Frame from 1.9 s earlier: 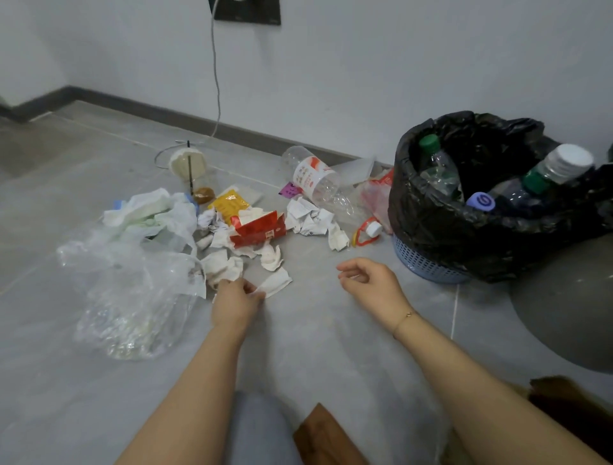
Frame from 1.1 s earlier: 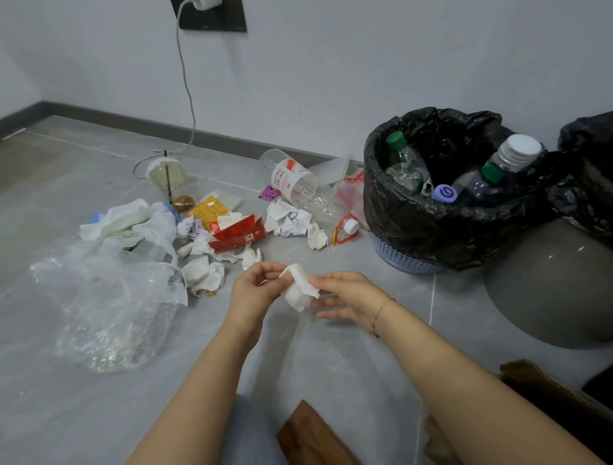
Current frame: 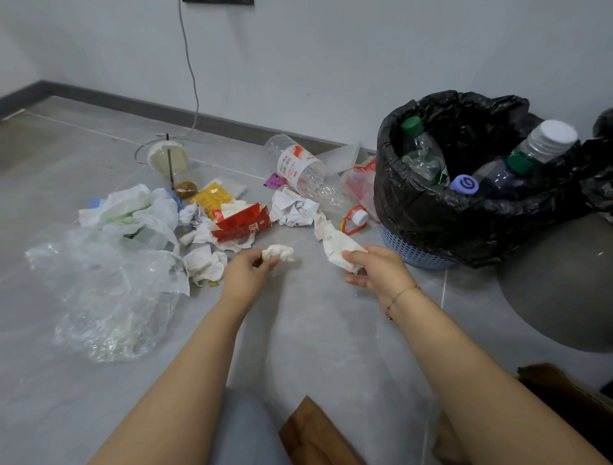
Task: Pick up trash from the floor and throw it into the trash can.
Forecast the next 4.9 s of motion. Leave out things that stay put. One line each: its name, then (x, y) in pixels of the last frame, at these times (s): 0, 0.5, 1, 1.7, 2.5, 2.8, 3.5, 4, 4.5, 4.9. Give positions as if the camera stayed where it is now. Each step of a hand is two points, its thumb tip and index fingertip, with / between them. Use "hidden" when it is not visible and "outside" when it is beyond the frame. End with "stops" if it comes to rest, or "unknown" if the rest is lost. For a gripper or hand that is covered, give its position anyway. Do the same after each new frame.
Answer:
white tissue wad: (340, 249) (320, 268) (323, 265) (334, 261) (344, 268) (342, 270) (330, 268) (344, 261) (353, 244) (360, 263)
crumpled white tissue: (205, 265) (205, 265) (205, 265) (275, 269) (276, 282) (277, 268) hidden hidden hidden hidden
small tissue scrap: (322, 226) (322, 226) (322, 226) (322, 226) (322, 226) (322, 226) (322, 226) (322, 226) (332, 228) (340, 244)
left hand: (276, 256)/(271, 268) (318, 271)/(307, 271) (258, 257)/(252, 249) (262, 261)/(270, 259) (281, 288)/(275, 262) (280, 280)/(276, 274) (305, 277)/(319, 268) (306, 255)/(316, 233) (326, 246)/(323, 242) (329, 256)/(326, 251)
right hand: (342, 254)/(343, 249) (332, 269)/(321, 266) (329, 263)/(326, 258) (339, 261)/(338, 255) (349, 267)/(348, 263) (349, 270)/(348, 265) (337, 256)/(328, 261) (351, 261)/(353, 253) (361, 244)/(361, 236) (363, 259)/(364, 257)

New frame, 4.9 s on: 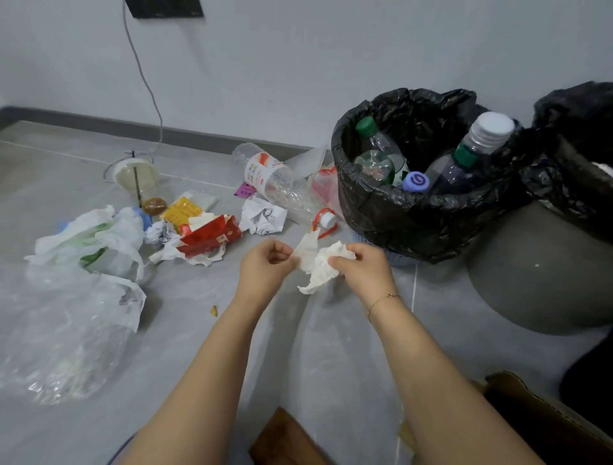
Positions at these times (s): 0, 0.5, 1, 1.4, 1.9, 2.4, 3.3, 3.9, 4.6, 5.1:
white tissue wad: (326, 267) (315, 272) (324, 270) (311, 262) (321, 259) (394, 203) outside stops
crumpled printed paper: (262, 216) (262, 216) (262, 216) (269, 213) (279, 253) (312, 228) outside outside (563, 206) (541, 220)
gray trash can with black liner: (550, 235) (550, 235) (550, 235) (550, 235) (550, 235) (550, 235) (550, 235) outside outside outside
left hand: (296, 262)/(291, 258) (298, 272)/(302, 270) (306, 267)/(305, 256) (277, 231)/(268, 206) (281, 253)/(274, 249) (302, 230)/(300, 215) outside outside/(593, 146) outside/(582, 180) outside/(597, 188)
right hand: (328, 263)/(329, 261) (327, 259)/(325, 252) (328, 259)/(334, 252) (320, 248)/(326, 241) (329, 246)/(336, 240) (395, 177)/(402, 165) outside outside outside/(592, 209) (590, 225)/(588, 205)

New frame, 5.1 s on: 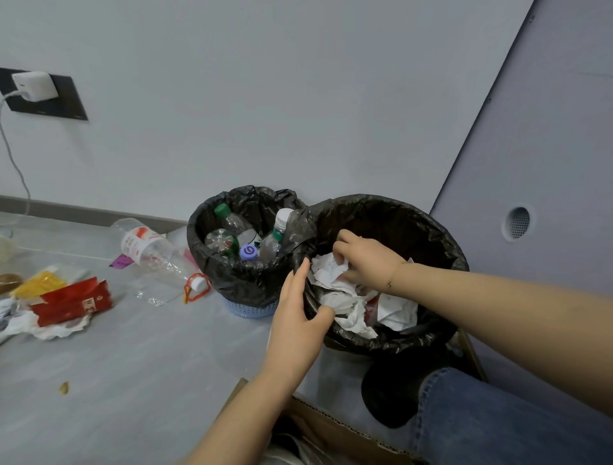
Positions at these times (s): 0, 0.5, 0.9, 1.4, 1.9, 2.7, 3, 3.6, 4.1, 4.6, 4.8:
crumpled printed paper: (329, 272) (337, 265) (351, 244) stops
gray trash can with black liner: (381, 288) (377, 285) (369, 279) (368, 274) stops
open cardboard box: (311, 436) (311, 436) (311, 436) outside (278, 464) (177, 351) (151, 346) (115, 353) stops
red paper packet: (72, 302) (72, 302) (72, 302) (72, 302) (72, 302) (72, 302) (87, 297) (27, 266) (213, 233) (340, 243) (369, 281)
left hand: (325, 306)/(311, 253) (327, 291)/(309, 246) (318, 267)/(303, 242) (253, 426)/(243, 384) (210, 378)/(206, 364) (65, 324)/(21, 314) (78, 306)/(66, 305) (37, 284)/(44, 274) (244, 248)/(242, 249) (268, 283)/(263, 271) (251, 292)/(249, 278)
right hand: (343, 273)/(340, 261) (347, 255)/(340, 241) (376, 249)/(360, 251) (305, 406)/(294, 353) (269, 393)/(285, 395) (196, 310)/(200, 308) (181, 307)/(179, 305) (100, 274)/(131, 248) (263, 215)/(265, 218) (378, 232)/(381, 240) (356, 233)/(356, 233)

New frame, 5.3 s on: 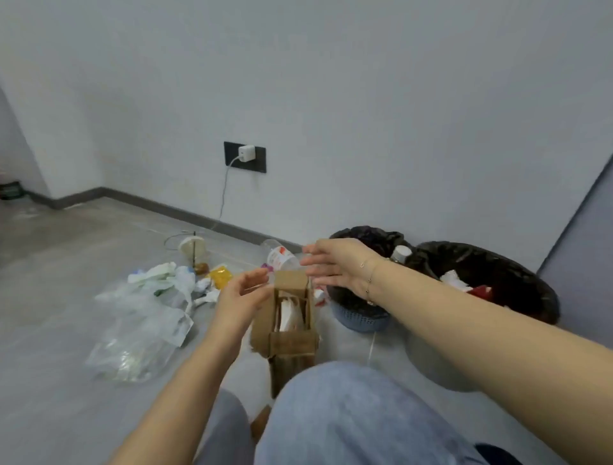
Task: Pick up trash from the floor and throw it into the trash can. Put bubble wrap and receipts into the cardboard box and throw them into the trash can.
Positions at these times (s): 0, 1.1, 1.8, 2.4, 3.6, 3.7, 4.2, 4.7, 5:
clear bubble wrap: (129, 345) (143, 342) (137, 362) (180, 396) (175, 379) (179, 365) (216, 358) (204, 363) (196, 378)
left hand: (274, 285)/(269, 271) (152, 345)/(138, 326) (134, 361)/(125, 362) (141, 370)/(106, 364) (150, 401)/(146, 400) (156, 378)/(150, 381) (224, 401)/(211, 366) (191, 364)/(181, 398) (173, 387)/(161, 409)
right hand: (312, 249)/(303, 255) (183, 330)/(178, 324) (216, 353)/(211, 345) (218, 344)/(215, 351) (188, 412)/(176, 385) (191, 387)/(186, 392) (223, 372)/(223, 374) (232, 351)/(218, 341) (213, 395)/(191, 360)

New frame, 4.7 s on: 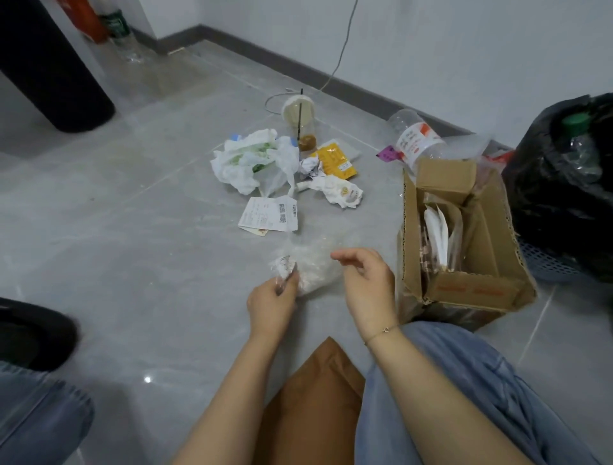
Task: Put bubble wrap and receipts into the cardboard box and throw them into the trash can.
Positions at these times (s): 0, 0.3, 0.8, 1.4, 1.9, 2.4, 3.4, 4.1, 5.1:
open cardboard box: (460, 244) (460, 244) (460, 244) (460, 244) (451, 269) (434, 252) (465, 261) (466, 261) (493, 247)
clear bubble wrap: (308, 266) (298, 280) (300, 290) (446, 226) (504, 186) (443, 218) (461, 255) (450, 267) (482, 262)
left hand: (295, 268)/(283, 301) (274, 286)/(261, 309) (309, 293)/(292, 265) (453, 215)/(433, 180) (477, 255)/(467, 254) (453, 256)/(446, 261) (499, 312)/(453, 300) (500, 317)/(457, 296) (261, 228)/(250, 220)
right hand: (350, 270)/(332, 254) (318, 310)/(295, 262) (308, 268)/(316, 275) (474, 229)/(486, 152) (532, 191)/(547, 183) (474, 223)/(483, 208) (473, 209)/(481, 203) (458, 294)/(448, 261) (315, 261)/(307, 251)

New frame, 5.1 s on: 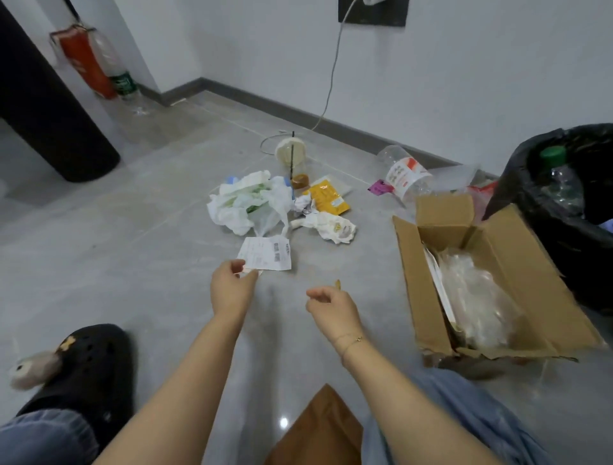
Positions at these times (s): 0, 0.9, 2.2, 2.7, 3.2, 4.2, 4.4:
white paper receipts: (265, 254) (292, 278) (349, 253) (356, 252) (364, 250) (369, 329) (485, 354)
stained white napkin: (329, 227) (329, 227) (329, 227) (334, 234) (303, 256) (379, 290) (488, 301)
left hand: (255, 270)/(244, 262) (264, 277)/(268, 285) (303, 238)/(302, 233) (333, 248)/(339, 233) (296, 256)/(295, 270) (368, 285)/(371, 280) (472, 293)/(477, 283)
right hand: (308, 302)/(300, 292) (321, 277)/(322, 264) (356, 272)/(352, 256) unknown

